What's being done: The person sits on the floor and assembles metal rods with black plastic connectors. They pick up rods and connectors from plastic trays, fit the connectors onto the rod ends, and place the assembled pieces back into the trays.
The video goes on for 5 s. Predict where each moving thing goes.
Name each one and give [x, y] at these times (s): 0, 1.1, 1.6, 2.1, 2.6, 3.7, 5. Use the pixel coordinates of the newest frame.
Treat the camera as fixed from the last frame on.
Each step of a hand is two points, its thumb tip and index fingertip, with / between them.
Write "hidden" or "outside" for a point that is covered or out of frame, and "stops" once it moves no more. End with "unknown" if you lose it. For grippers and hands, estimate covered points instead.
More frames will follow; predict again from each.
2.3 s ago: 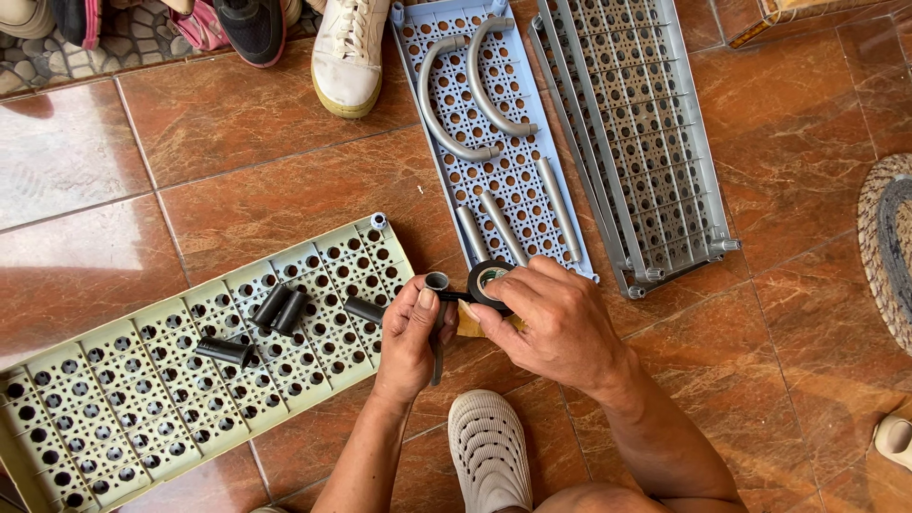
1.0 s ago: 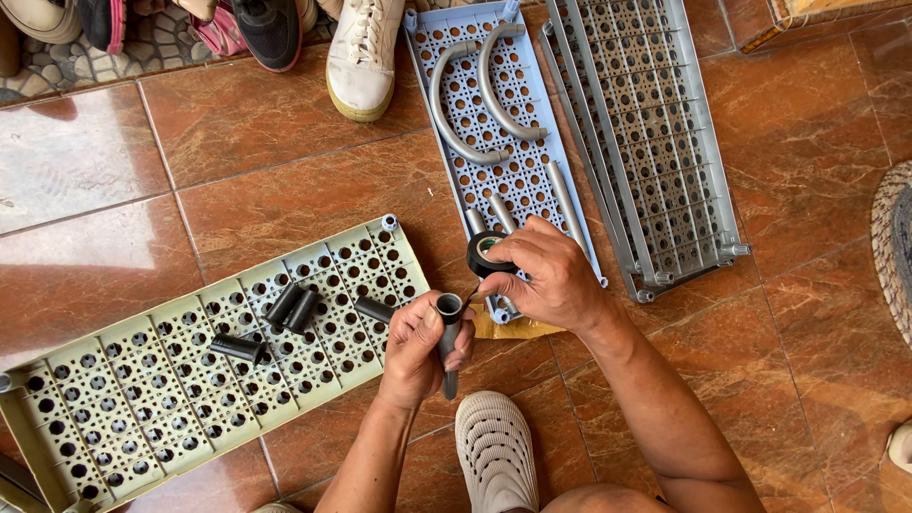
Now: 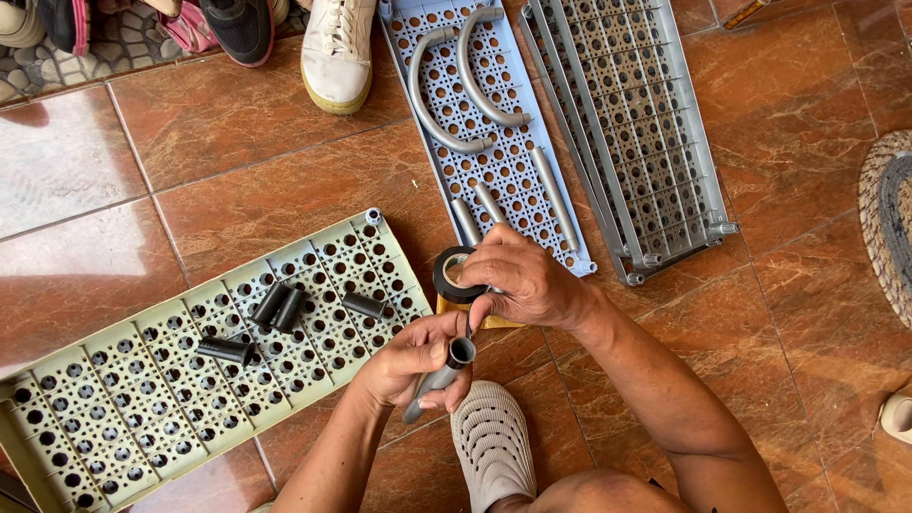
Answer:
straight gray metal rod: [436, 383] [440, 352] [434, 331] [437, 323] [426, 316] [437, 343] [338, 346]
black tape roll: [460, 274] [475, 252] [474, 252] [477, 252] [478, 251] [483, 225] [416, 382]
left hand: [445, 345]/[467, 349] [444, 308]/[455, 316] [434, 293]/[435, 292] [473, 314]/[457, 285] [449, 308]/[446, 287] [465, 349]/[465, 338] [415, 314]/[423, 258]
right hand: [471, 323]/[462, 285] [468, 298]/[471, 265] [464, 288]/[471, 259] [464, 281]/[474, 258] [462, 292]/[472, 258] [484, 279]/[478, 239] [438, 398]/[424, 392]

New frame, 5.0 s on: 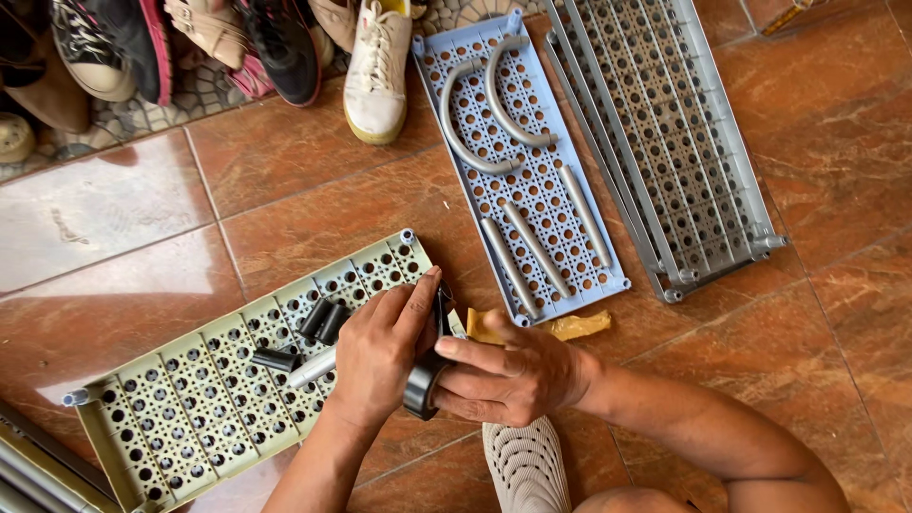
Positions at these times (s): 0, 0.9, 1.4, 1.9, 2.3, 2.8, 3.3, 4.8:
straight gray metal rod: [356, 346] [322, 347] [330, 349] [336, 353] [333, 340] [370, 321] [392, 321] [411, 320]
black tape roll: [426, 383] [425, 344] [458, 326] [472, 318] [468, 311] [489, 306] [495, 298] [486, 278]
left hand: [429, 321]/[434, 267] [393, 292]/[388, 248] [396, 298]/[382, 258] [392, 289]/[369, 256] [387, 279]/[369, 248] [412, 296]/[399, 261] [424, 322]/[421, 290] [436, 324]/[436, 300]
right hand: [447, 400]/[432, 393] [437, 388]/[420, 349] [453, 331]/[459, 347] [442, 325]/[468, 341] [441, 317]/[468, 332] [465, 312]/[483, 323] [474, 315]/[492, 317] [456, 315]/[484, 296]

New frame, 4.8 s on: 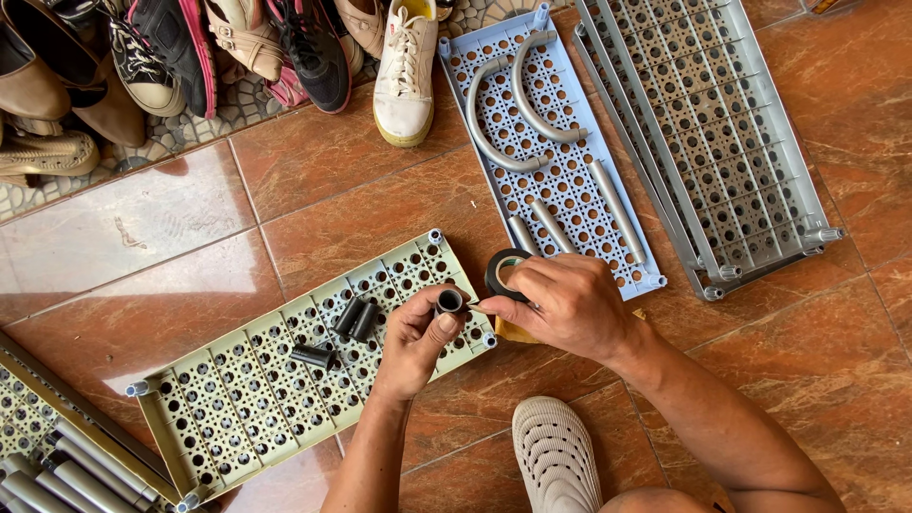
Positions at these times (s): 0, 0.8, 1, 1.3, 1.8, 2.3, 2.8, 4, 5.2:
straight gray metal rod: [439, 316] [453, 309] [454, 321] [457, 339] [459, 339] [467, 335] [457, 338] [468, 338] [477, 331]
black tape roll: [512, 275] [510, 264] [505, 271] [504, 269] [503, 264] [499, 259] [500, 264] [506, 261] [513, 257]
left hand: [463, 320]/[464, 297] [475, 292]/[480, 281] [486, 302]/[476, 286] [487, 309]/[476, 306] [493, 313]/[489, 299] [478, 305]/[486, 299] [487, 315]/[479, 301] [491, 303]/[500, 304] [496, 300]/[502, 302]
right hand: [482, 311]/[511, 293] [490, 286]/[511, 276] [492, 292]/[505, 282] [500, 292]/[506, 278] [501, 291]/[504, 282] [503, 288]/[503, 274] [505, 290]/[504, 277] [511, 286]/[509, 273] [513, 282]/[513, 267]

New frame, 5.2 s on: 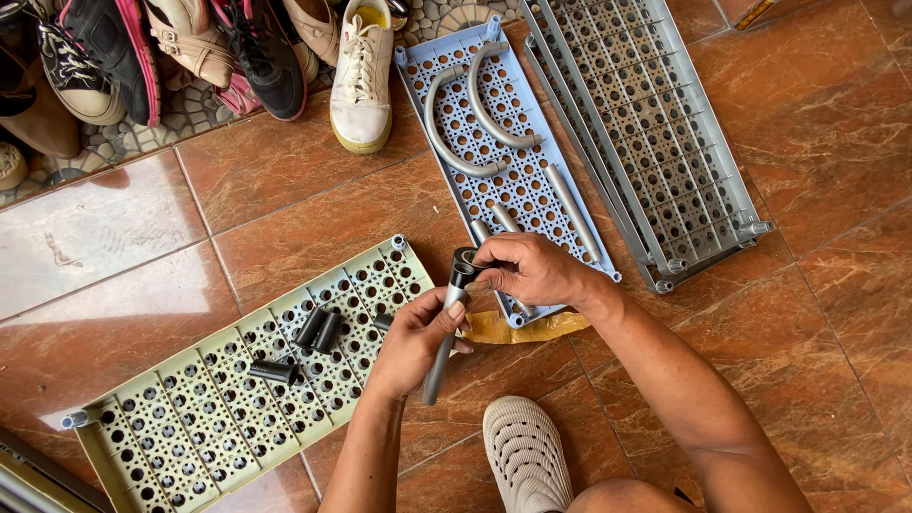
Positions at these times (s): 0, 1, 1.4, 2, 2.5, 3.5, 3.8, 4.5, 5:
straight gray metal rod: [443, 338] [438, 339] [439, 339] [428, 343] [437, 330] [430, 329] [433, 326] [432, 331] [431, 317]
black tape roll: [475, 262] [466, 266] [466, 264] [465, 267] [462, 263] [455, 260] [456, 258] stops
left hand: [461, 306]/[466, 308] [463, 309]/[462, 301] [458, 305]/[464, 303] [453, 311]/[443, 305] [453, 301]/[458, 292] [448, 299]/[444, 290] [434, 293]/[449, 291] [445, 292]/[447, 289] [437, 278]/[446, 278]
right hand: [476, 286]/[475, 273] [472, 291]/[470, 277] [472, 288]/[471, 276] [475, 292]/[472, 276] [471, 286]/[470, 271] [461, 283]/[458, 267] [463, 282]/[458, 266] [465, 277]/[466, 262] [462, 266]/[461, 255]

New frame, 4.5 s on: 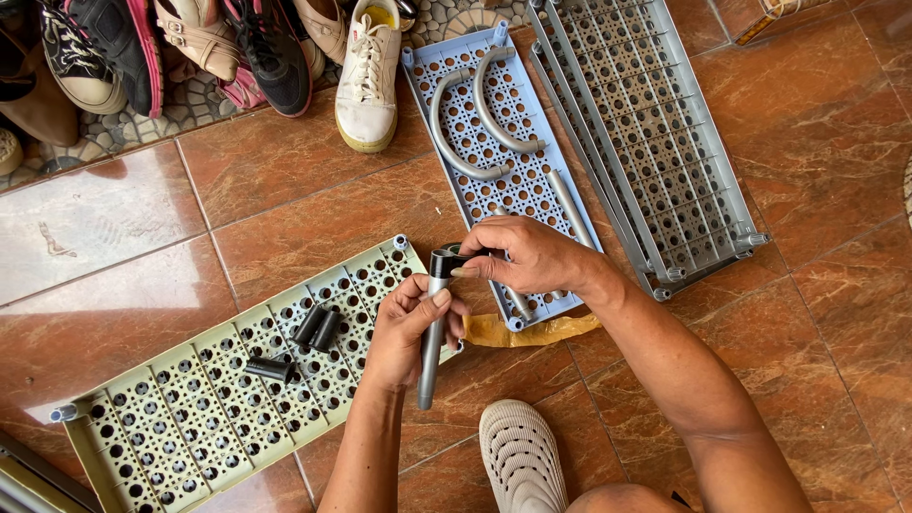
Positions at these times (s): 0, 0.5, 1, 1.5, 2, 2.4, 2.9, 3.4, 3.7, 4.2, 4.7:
straight gray metal rod: [432, 331] [431, 317] [433, 316] [428, 331] [436, 326] [432, 329] [446, 324] [434, 320] [429, 300] [424, 304] [438, 302]
black tape roll: [460, 255] [459, 251] [452, 249] [454, 249] [466, 247] [468, 249] [464, 251] [459, 251] [457, 253] [453, 259] [496, 216]
left hand: [446, 291]/[448, 289] [438, 278]/[447, 278] [437, 284]/[441, 283] [439, 293]/[446, 285] [436, 282]/[453, 283] [448, 289]/[443, 279] [443, 288]/[457, 284] [444, 279]/[441, 274] [448, 273]/[440, 274] [441, 284]/[423, 278] [445, 284]/[459, 293]
right hand: [466, 278]/[467, 263] [464, 266]/[463, 256] [461, 266]/[454, 253] [464, 272]/[455, 256] [471, 273]/[474, 263] [466, 269]/[468, 259] [469, 269]/[461, 257] [465, 274]/[461, 260] [462, 276]/[459, 260] [456, 285]/[458, 268] [481, 230]/[482, 230]

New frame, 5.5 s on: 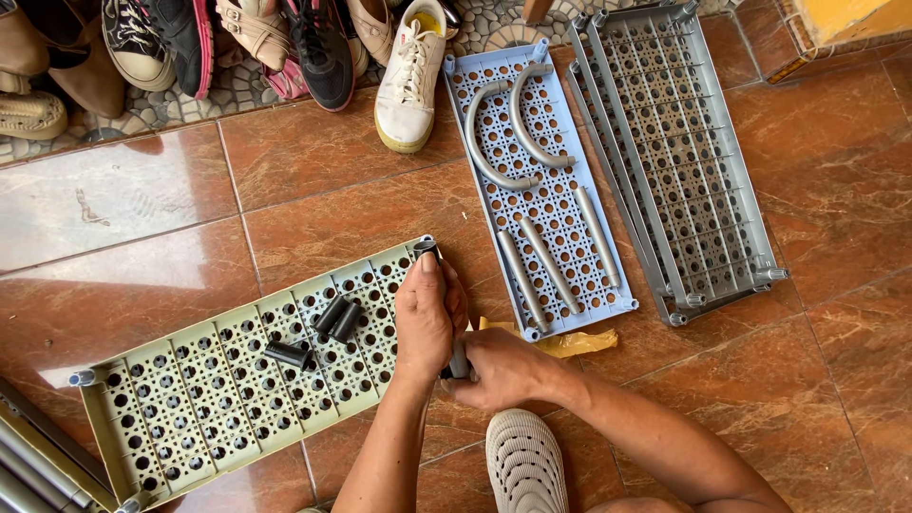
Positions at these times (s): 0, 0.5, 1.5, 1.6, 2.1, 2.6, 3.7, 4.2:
straight gray metal rod: [443, 311] [440, 310] [449, 305] [447, 305] [441, 310] [439, 311] [416, 353] [367, 307]
black tape roll: [455, 365] [454, 367] [455, 360] [454, 354] [462, 359] [459, 355] [408, 241] hidden
left hand: [426, 256]/[452, 284] [461, 262]/[456, 280] [447, 280]/[433, 235] [429, 278]/[418, 233] [406, 283]/[401, 238] [403, 281]/[399, 243] [449, 351]/[443, 320] [390, 324]/[389, 308]
right hand: [462, 393]/[480, 386] [452, 387]/[468, 377] [456, 379]/[464, 370] [461, 377]/[471, 372] [472, 376]/[478, 370] [471, 373]/[474, 366] [398, 279]/[407, 244] [363, 345]/[361, 305]

